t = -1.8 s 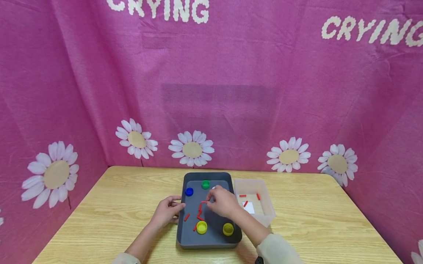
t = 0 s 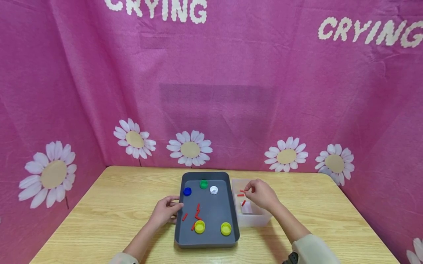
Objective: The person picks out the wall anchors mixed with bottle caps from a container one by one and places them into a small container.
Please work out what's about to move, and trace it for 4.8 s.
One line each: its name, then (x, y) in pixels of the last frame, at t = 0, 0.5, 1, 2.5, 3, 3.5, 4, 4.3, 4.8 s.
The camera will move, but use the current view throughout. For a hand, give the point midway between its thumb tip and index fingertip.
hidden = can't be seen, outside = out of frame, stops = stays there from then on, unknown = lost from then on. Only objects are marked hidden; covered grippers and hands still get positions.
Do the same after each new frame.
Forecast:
right hand: (248, 190) (247, 191) (245, 191) (235, 186) (223, 189) (209, 197) (203, 202) stops

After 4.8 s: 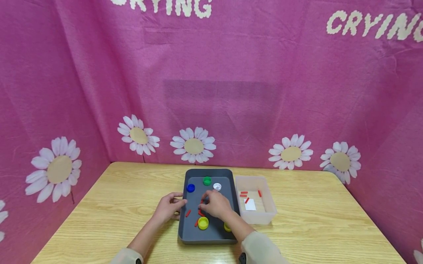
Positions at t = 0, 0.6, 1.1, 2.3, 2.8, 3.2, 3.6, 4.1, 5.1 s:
red wall anchor: (202, 203) (202, 203) (201, 203) (212, 194) (220, 188) (228, 188) (240, 188) (244, 192) (243, 193)
right hand: (204, 200) (203, 200) (204, 201) (214, 192) (222, 188) (230, 187) (240, 188) (245, 191) (244, 192)

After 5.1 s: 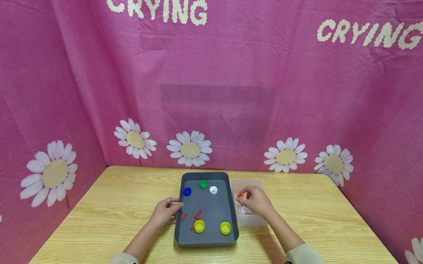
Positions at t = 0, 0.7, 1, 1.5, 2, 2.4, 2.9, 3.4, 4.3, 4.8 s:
red wall anchor: (239, 196) (241, 207) (243, 212) stops
right hand: (240, 194) (240, 191) (235, 190) (225, 193) (213, 198) (206, 203) (203, 208) stops

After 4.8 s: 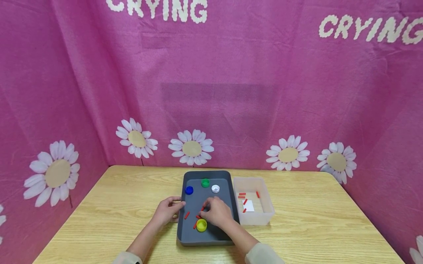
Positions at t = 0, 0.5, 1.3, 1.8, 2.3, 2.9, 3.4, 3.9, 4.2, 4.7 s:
red wall anchor: (202, 210) (203, 204) (209, 195) (217, 190) (233, 189) (250, 185) (252, 186) (255, 207) stops
right hand: (204, 208) (206, 202) (211, 194) (219, 190) (234, 188) (251, 184) (253, 185) (254, 184) (254, 184) (247, 184)

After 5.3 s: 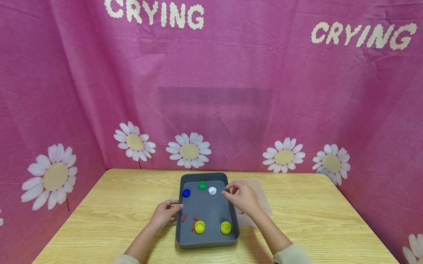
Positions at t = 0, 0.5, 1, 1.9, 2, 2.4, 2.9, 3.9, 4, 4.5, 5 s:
red wall anchor: (185, 218) (185, 218) (185, 218) (185, 218) (185, 218) (185, 217) (185, 217) (191, 210) (192, 209) (196, 205) (204, 197)
right hand: (226, 189) (213, 195) (200, 203) (189, 214) (189, 214) (189, 216) (188, 216) (193, 211) (194, 209) (199, 203) (206, 197)

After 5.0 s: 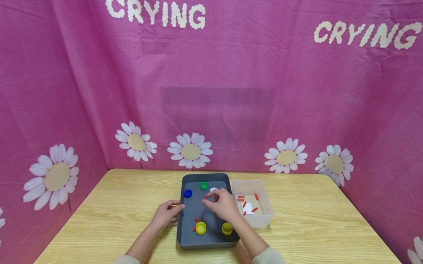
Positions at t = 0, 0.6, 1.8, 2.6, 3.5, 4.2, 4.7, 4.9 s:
red wall anchor: (205, 197) (219, 190) (246, 185) (251, 187) (251, 200) hidden hidden hidden
right hand: (207, 197) (221, 189) (247, 185) (252, 185) (251, 186) (244, 185) (234, 188) (231, 190)

